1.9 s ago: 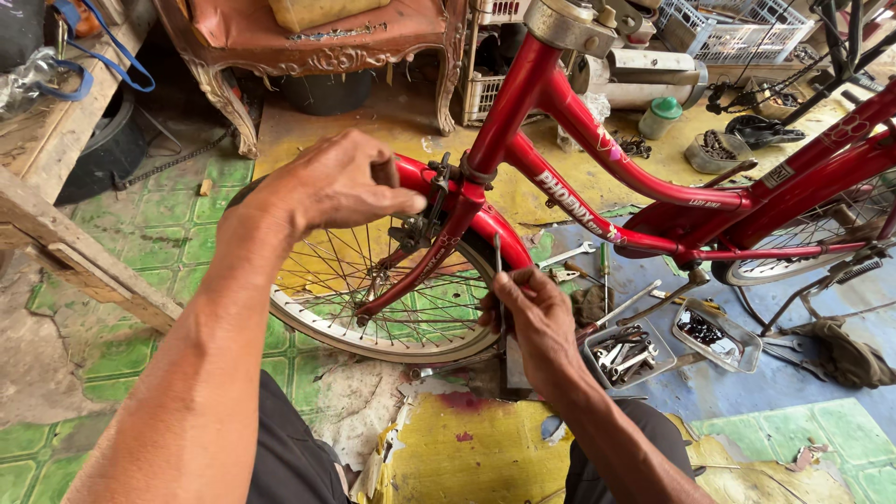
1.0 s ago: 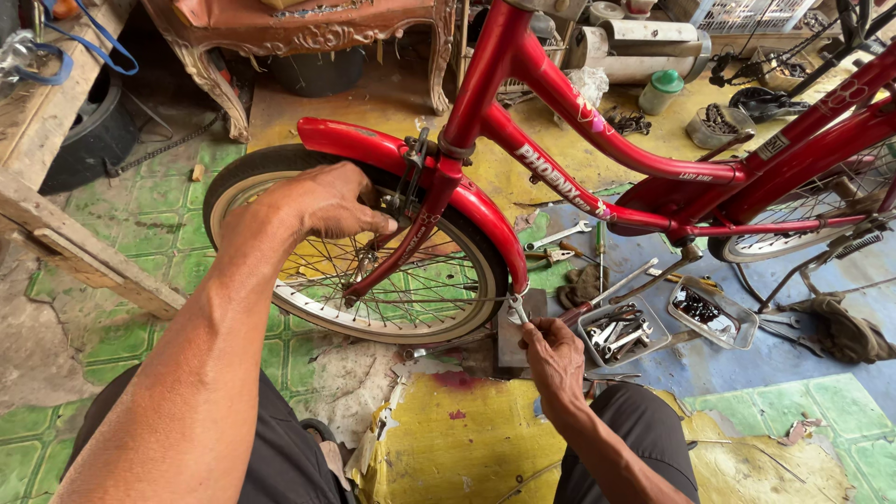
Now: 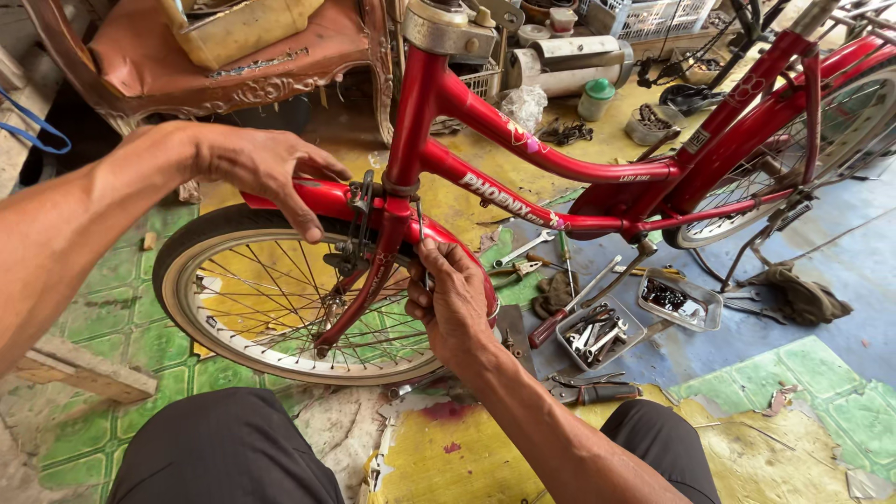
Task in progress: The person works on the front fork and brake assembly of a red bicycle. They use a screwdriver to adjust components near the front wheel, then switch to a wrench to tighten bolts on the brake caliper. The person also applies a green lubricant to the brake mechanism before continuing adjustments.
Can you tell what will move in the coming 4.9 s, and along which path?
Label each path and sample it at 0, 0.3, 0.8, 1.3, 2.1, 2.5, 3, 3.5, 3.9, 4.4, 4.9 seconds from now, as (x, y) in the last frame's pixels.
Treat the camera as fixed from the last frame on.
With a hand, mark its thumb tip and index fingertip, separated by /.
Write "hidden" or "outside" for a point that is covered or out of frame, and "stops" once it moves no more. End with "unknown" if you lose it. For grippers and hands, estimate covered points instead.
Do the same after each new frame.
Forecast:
small silver wrench: (423, 241) (420, 236) (414, 230) (414, 229) (410, 235) (412, 233) (413, 237) (417, 236) (417, 235) (427, 223) (445, 252)
left hand: (317, 245)/(346, 186) (328, 257)/(342, 226) (331, 269)/(340, 226) (334, 263)/(338, 233) (333, 266)/(340, 231) (334, 267)/(344, 234) (336, 269)/(364, 229) (336, 270)/(371, 231) (337, 274)/(378, 238) (334, 270)/(364, 228) (334, 274)/(373, 227)
right hand: (427, 244)/(424, 255) (422, 234)/(423, 253) (417, 232)/(415, 248) (416, 230)/(415, 245) (408, 239)/(401, 253) (411, 237)/(405, 248) (417, 242)/(414, 252) (421, 243)/(420, 251) (419, 244)/(426, 251) (430, 225)/(427, 222) (450, 263)/(463, 276)

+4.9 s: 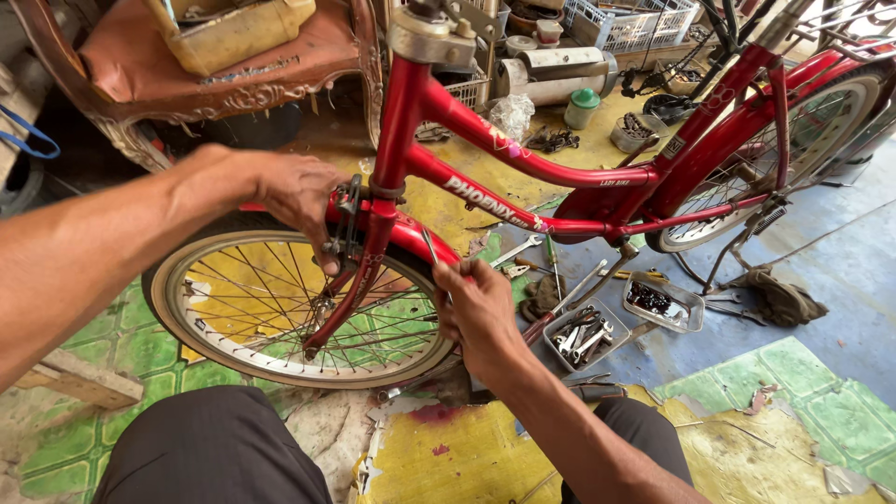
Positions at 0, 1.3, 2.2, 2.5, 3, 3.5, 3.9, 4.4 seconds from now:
red bicycle: (487, 202) (481, 198) (505, 217) (485, 208) (494, 216) (477, 212) (477, 211) (470, 197)
small silver wrench: (433, 255) (417, 242) (458, 275) (442, 291) (412, 320) (396, 322) (396, 318) (396, 296)
left hand: (325, 276)/(363, 232) (315, 181)/(339, 204) (323, 275)/(348, 282) (308, 299)/(341, 250) (362, 359)/(353, 264) (314, 314)/(345, 294) (307, 272)/(330, 271) (296, 251)/(297, 224)
right hand: (437, 266)/(451, 278) (395, 243)/(418, 240) (453, 280)/(448, 326) (416, 301)/(409, 327) (411, 327)/(403, 354) (416, 306)/(391, 305) (414, 312)/(386, 300) (382, 304)/(403, 292)

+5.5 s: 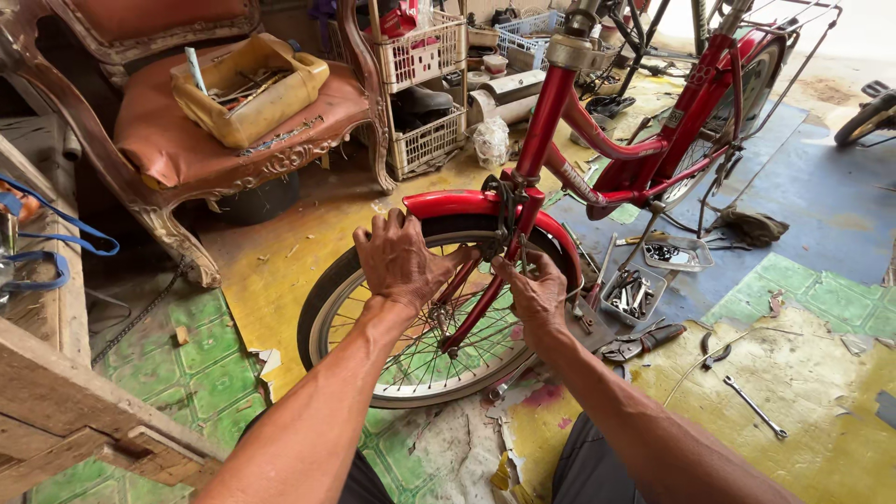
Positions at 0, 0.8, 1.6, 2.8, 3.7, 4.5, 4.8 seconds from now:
small silver wrench: (522, 259) (516, 265) (495, 288) (480, 280) (489, 275) (492, 265) (496, 269)
left hand: (479, 258)/(417, 226) (474, 255)/(411, 224) (475, 243)/(483, 268) (481, 241)/(486, 245) (482, 242)/(481, 254) (480, 242)/(482, 249) (482, 244)/(487, 246)
right hand: (497, 262)/(511, 256) (494, 263)/(508, 257) (501, 281)/(494, 292) (480, 276)/(470, 283) (490, 272)/(481, 296) (492, 272)/(482, 296) (491, 273)/(488, 300)

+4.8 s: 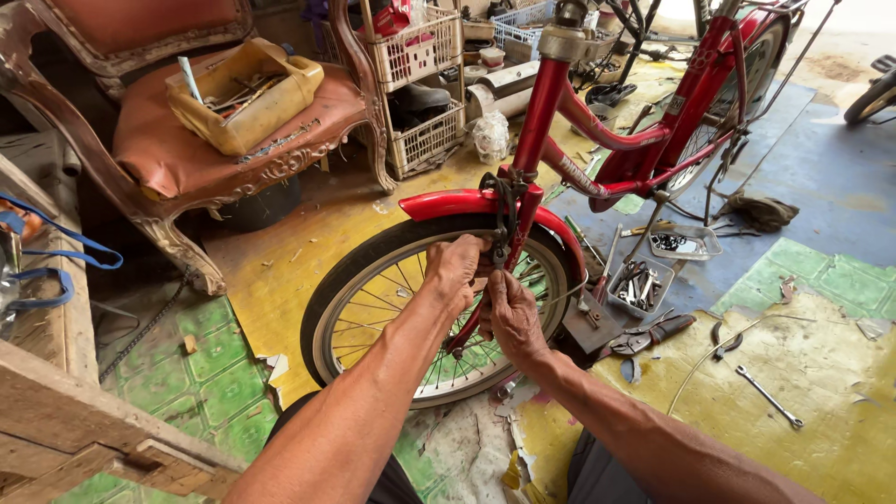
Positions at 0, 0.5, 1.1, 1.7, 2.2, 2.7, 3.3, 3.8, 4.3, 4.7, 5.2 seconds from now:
small silver wrench: (498, 269) (500, 270) (502, 267) (492, 266) (479, 259) stops
left hand: (484, 244)/(489, 245) (483, 244)/(489, 242) (484, 243)/(489, 240) (481, 238)/(483, 242) (466, 228)/(473, 243) (457, 258)/(429, 209) (468, 259)/(443, 177) (475, 259)/(446, 179) (475, 258)/(449, 182) (474, 253)/(448, 181) (453, 245)/(444, 241)
right hand: (494, 273)/(492, 300) (496, 275)/(496, 301) (497, 276)/(502, 300) (491, 272)/(483, 296) (479, 265)/(463, 285) (480, 259)/(469, 290) (480, 258)/(473, 290) (479, 259)/(475, 291) (479, 259)/(470, 289) (482, 255)/(461, 291) (481, 254)/(454, 283)

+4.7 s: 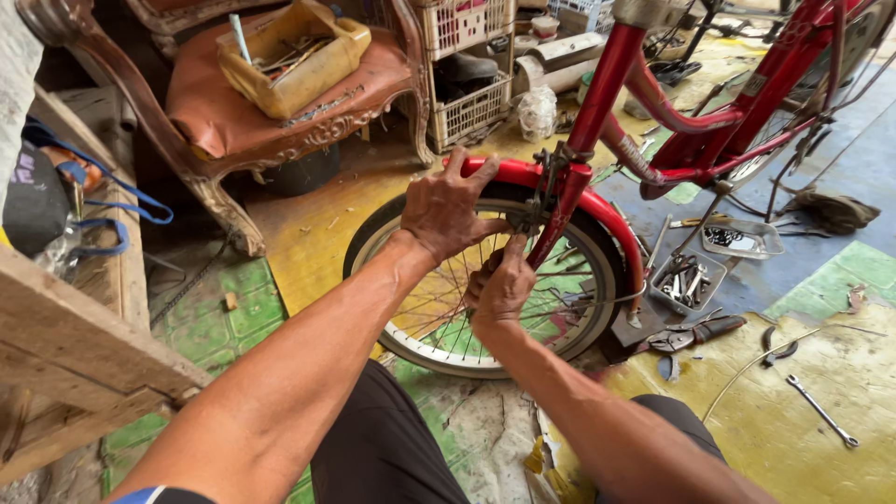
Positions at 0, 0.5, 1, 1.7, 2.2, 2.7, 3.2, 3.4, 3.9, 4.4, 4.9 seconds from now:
small silver wrench: (519, 235) (519, 238) (548, 264) (571, 229) (570, 230) (568, 252) (530, 249) (530, 246) (545, 254) (560, 273) (518, 267)
small black brake pad: hidden hidden hidden (518, 231) (517, 225) (516, 226) (518, 231) (519, 232) (519, 230) (518, 237) (501, 248)
left hand: (518, 233)/(496, 155) (497, 224)/(487, 218) (513, 208)/(519, 224) (511, 209)/(518, 217) (505, 210)/(517, 214) (508, 211)/(514, 216) (512, 215)/(517, 219) (511, 215)/(517, 219) (510, 212)/(518, 217) (515, 223)/(517, 222) (503, 233)/(503, 233)
right hand: (525, 236)/(501, 272) (525, 235)/(493, 262) (525, 251)/(528, 264) (534, 228)/(544, 232) (538, 232)/(541, 236) (561, 248)/(563, 259) (532, 254)/(518, 275) (534, 252)/(520, 272) (548, 258)/(536, 279) (562, 280)/(558, 295) (521, 275)/(515, 285)

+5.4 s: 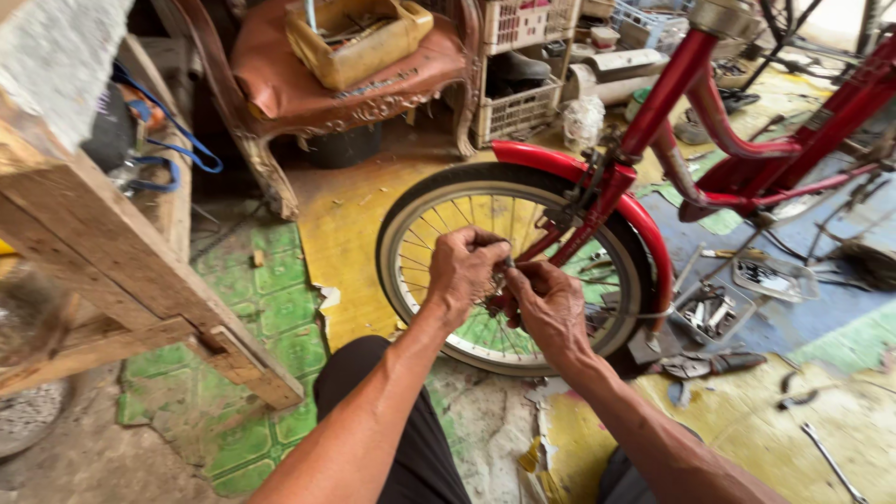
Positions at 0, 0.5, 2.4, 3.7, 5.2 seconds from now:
small silver wrench: (510, 270) (542, 280) hidden outside hidden
small black brake pad: (500, 260) (533, 261) hidden hidden hidden
left hand: (506, 245)/(505, 247) (537, 257)/(534, 260) outside outside unknown
right hand: (510, 270)/(505, 276) (544, 288)/(539, 291) outside outside unknown

